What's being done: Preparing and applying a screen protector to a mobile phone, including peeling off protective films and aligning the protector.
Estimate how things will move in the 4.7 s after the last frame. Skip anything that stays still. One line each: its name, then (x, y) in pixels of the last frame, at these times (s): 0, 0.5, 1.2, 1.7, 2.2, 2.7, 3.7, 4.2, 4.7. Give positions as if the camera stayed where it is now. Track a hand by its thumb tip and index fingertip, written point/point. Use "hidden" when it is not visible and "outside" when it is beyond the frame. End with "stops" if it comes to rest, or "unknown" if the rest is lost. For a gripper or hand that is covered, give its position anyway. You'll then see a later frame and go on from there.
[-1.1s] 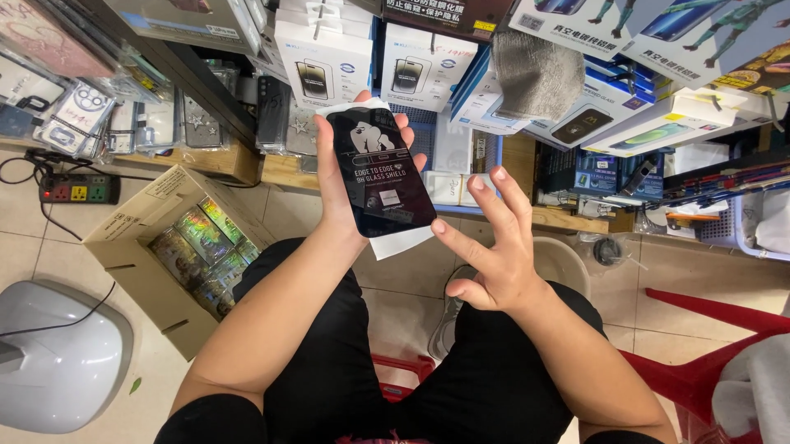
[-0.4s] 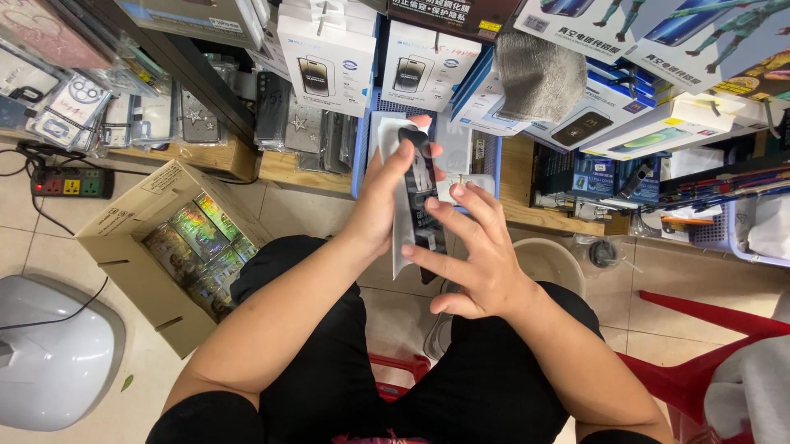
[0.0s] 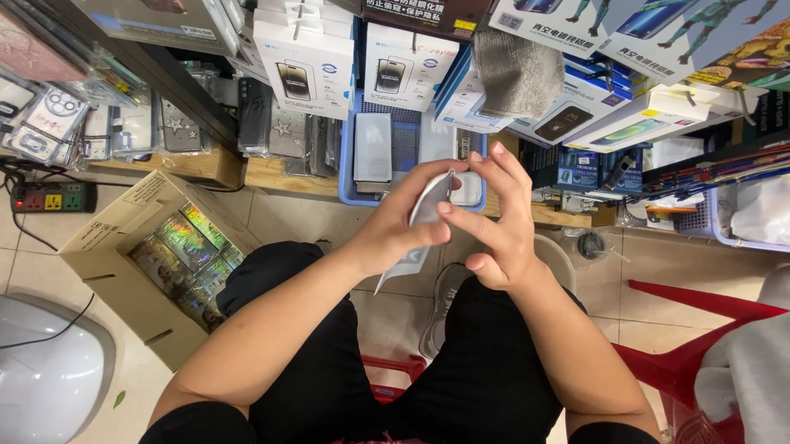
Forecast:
black glass screen protector: (421, 210) (440, 222) (506, 191) (519, 195) (513, 191) (520, 194) (527, 196) (516, 195) (504, 203)
white paper sleeve: (417, 228) (429, 193) (399, 183) (400, 190) (398, 184) (411, 188) (412, 216) (420, 220) (434, 192)
left hand: (454, 229)/(463, 158) (472, 229)/(452, 143) (396, 156)/(427, 137) (396, 158)/(405, 139) (395, 151)/(409, 154) (414, 160)/(404, 155) (419, 167)/(415, 175) (426, 177)/(431, 173) (435, 185)/(440, 182)
right hand: (476, 274)/(438, 206) (462, 217)/(463, 147) (569, 155)/(486, 152) (586, 156)/(519, 165) (585, 155)/(496, 159) (589, 151)/(495, 155) (597, 156)/(515, 167) (590, 152)/(485, 160) (551, 199)/(520, 127)

